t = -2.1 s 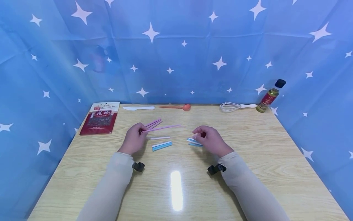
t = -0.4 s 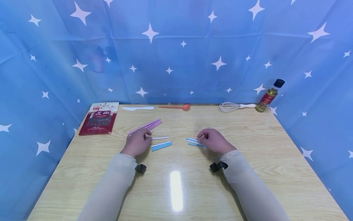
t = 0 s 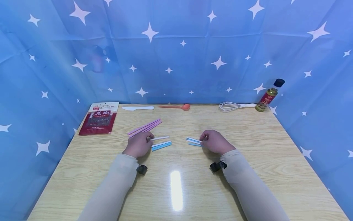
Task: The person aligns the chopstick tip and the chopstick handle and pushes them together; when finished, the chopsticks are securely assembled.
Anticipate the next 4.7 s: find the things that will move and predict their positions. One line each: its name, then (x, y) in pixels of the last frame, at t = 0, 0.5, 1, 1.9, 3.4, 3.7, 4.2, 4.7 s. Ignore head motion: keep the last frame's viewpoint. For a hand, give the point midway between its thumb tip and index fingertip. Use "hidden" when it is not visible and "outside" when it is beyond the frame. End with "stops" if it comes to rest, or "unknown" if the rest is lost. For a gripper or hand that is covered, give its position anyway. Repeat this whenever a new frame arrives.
white chopstick handle: (159, 138) (159, 140) (160, 138) (165, 136) (166, 135) (166, 135) (155, 133) (146, 137)
white chopstick tip: (194, 140) (194, 140) (195, 139) (185, 134) (185, 134) (184, 135) (172, 131) (159, 131)
left hand: (158, 140) (154, 143) (155, 141) (162, 138) (164, 137) (164, 137) (151, 135) (142, 141)
right hand: (205, 142) (206, 143) (205, 142) (197, 136) (198, 135) (197, 135) (198, 131) (198, 131)

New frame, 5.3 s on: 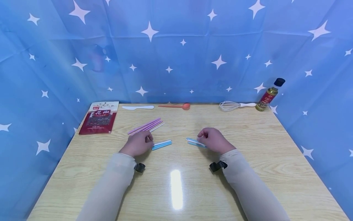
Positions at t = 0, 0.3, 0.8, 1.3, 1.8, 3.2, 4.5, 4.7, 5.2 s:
white chopstick handle: (162, 143) (162, 143) (162, 143) (162, 143) (165, 135) (167, 134) (167, 136) (167, 136) (164, 134)
white chopstick tip: (195, 142) (195, 142) (195, 142) (193, 143) (192, 138) (185, 134) (183, 136) (183, 136) (183, 133)
left hand: (156, 142) (159, 145) (158, 146) (158, 146) (161, 139) (163, 135) (163, 136) (164, 136) (160, 135)
right hand: (202, 138) (205, 142) (205, 145) (204, 145) (203, 141) (197, 135) (195, 138) (195, 137) (197, 133)

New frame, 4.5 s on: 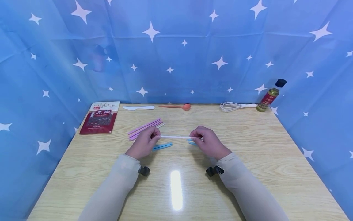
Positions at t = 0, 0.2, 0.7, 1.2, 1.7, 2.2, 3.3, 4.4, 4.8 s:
white chopstick handle: (168, 136) (168, 136) (165, 135) (154, 135) (148, 136) stops
white chopstick tip: (184, 137) (184, 137) (184, 134) (171, 134) (165, 133) (161, 130) (160, 127) stops
blue chopstick handle: (163, 147) (163, 147) (163, 147) (163, 147) (163, 147) (163, 147) (163, 147) (165, 149) (168, 140)
blue chopstick tip: (192, 143) (192, 143) (192, 143) (192, 143) (192, 143) (192, 143) (192, 143) (189, 144) (185, 139)
left hand: (164, 137) (165, 137) (161, 135) (150, 136) (143, 139) (141, 140) (160, 146) (161, 149) (164, 143)
right hand: (195, 138) (196, 138) (198, 134) (198, 133) (199, 133) (199, 133) (204, 143) (199, 143) (196, 138)

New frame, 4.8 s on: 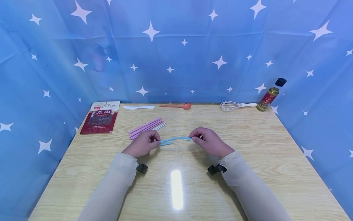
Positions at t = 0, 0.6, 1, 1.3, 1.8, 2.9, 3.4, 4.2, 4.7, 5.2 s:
blue chopstick handle: (168, 140) (170, 138) (168, 136) (168, 135) (167, 135) (135, 123) (136, 126) (136, 129) stops
blue chopstick tip: (185, 138) (184, 136) (185, 135) (185, 135) (185, 135) (151, 118) (152, 121) stops
left hand: (164, 143) (166, 140) (164, 137) (164, 137) (164, 136) (131, 126) (131, 128) (132, 131) (150, 133) (162, 145)
right hand: (196, 138) (196, 136) (197, 136) (199, 136) (198, 135) (200, 131) (200, 132) (201, 135) (205, 139) (206, 143)

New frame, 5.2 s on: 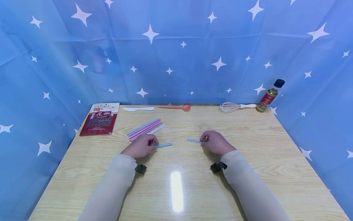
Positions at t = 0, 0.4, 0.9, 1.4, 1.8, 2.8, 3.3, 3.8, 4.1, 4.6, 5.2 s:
blue chopstick handle: (164, 145) (164, 149) (166, 141) (167, 138) (167, 135) (167, 136) (168, 137) (167, 136) (167, 136) (167, 138) (144, 125)
blue chopstick tip: (194, 141) (192, 143) (187, 136) (185, 135) (184, 134) (184, 136) (184, 137) (184, 136) (185, 136) (185, 138) (161, 120)
left hand: (161, 147) (159, 148) (162, 143) (164, 140) (163, 139) (163, 137) (164, 138) (163, 137) (163, 137) (162, 138) (140, 126)
right hand: (206, 144) (204, 144) (198, 137) (197, 135) (195, 137) (196, 137) (196, 137) (197, 137) (198, 137) (197, 138) (197, 134)

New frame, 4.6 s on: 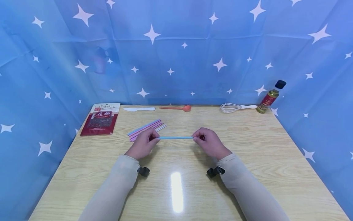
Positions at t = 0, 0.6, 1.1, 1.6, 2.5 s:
blue chopstick handle: (168, 138) (145, 125) (135, 125) (136, 128) (138, 128)
blue chopstick tip: (185, 138) (162, 120) (151, 121) stops
left hand: (163, 139) (140, 127) (130, 128) (131, 130) (140, 133)

